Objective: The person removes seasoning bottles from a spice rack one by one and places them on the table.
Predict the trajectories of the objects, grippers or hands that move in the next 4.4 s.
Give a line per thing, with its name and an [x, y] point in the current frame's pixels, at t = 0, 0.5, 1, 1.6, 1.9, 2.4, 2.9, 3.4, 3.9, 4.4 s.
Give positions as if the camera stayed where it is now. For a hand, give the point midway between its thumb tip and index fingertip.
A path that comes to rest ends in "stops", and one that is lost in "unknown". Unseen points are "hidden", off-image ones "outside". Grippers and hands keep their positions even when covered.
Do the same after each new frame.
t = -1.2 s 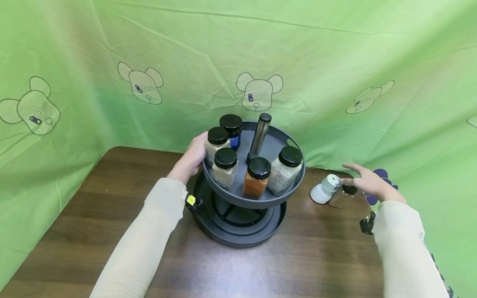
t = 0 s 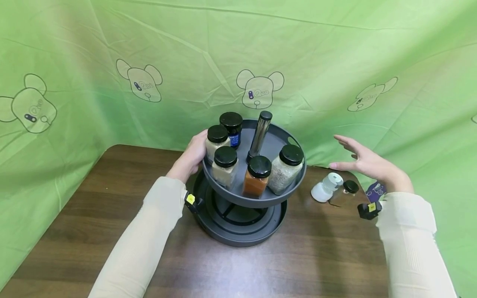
right hand: [341, 148] [336, 146] [323, 145] [308, 147] [297, 152] [282, 161] [275, 168] [275, 165] [277, 163] [279, 163]

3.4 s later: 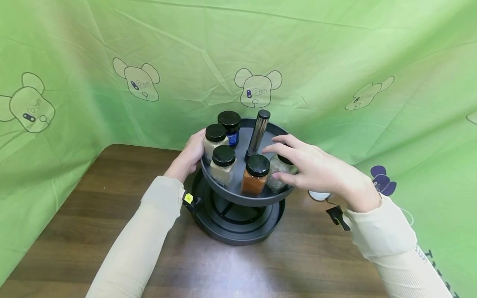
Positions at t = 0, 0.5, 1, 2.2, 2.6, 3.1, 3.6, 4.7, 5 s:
black-lidded jar of gray-green seasoning: [281, 171] [281, 171] [282, 172] [287, 169] [289, 167] [294, 165] [301, 164] [323, 164] [327, 164]
right hand: [274, 164] [275, 162] [278, 162] [287, 157] [291, 154] [295, 152] [303, 149] [329, 148] [333, 148]

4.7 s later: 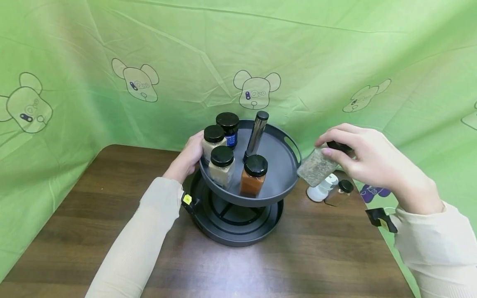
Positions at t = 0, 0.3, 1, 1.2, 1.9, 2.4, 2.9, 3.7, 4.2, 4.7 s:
black-lidded jar of gray-green seasoning: [321, 165] [325, 165] [334, 161] [334, 162] [332, 172] [334, 174] [338, 178] [340, 188] stops
right hand: [327, 149] [331, 149] [341, 142] [341, 143] [336, 153] [339, 160] [343, 166] [348, 177] [348, 181] [348, 182]

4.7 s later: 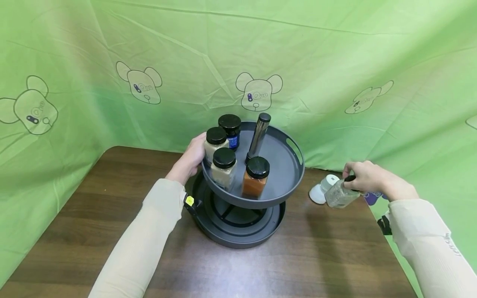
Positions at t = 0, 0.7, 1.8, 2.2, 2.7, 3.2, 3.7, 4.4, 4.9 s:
black-lidded jar of gray-green seasoning: [343, 192] [338, 193] [333, 202] stops
right hand: [351, 183] [345, 185] [340, 194] [339, 197] [338, 199] [339, 199] [338, 200] [340, 202] [341, 194]

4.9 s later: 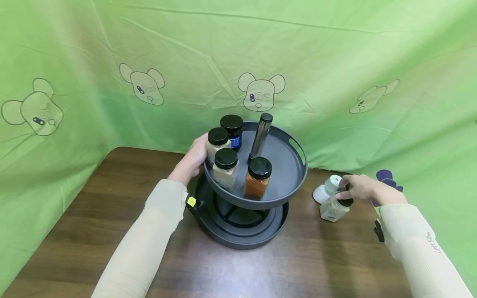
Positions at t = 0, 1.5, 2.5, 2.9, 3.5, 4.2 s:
right hand: [345, 195] [355, 157] [334, 146] [318, 148] [290, 159] [270, 167]

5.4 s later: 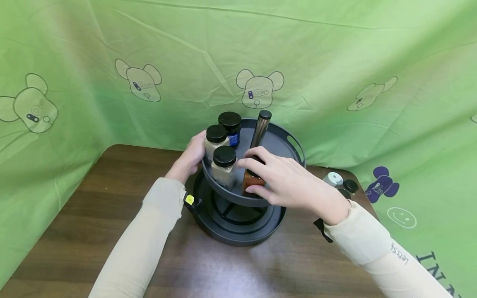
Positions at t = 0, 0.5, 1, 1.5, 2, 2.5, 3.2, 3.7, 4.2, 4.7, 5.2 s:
black-lidded jar of orange-red powder: [254, 178] [254, 177] [254, 178] [257, 179] [263, 179] [267, 181] [276, 177] [285, 172] [296, 168] [310, 163] [318, 161]
right hand: [246, 179] [248, 179] [247, 176] [252, 177] [258, 177] [262, 178] [273, 166] [282, 158] [294, 150] [309, 145] [322, 145]

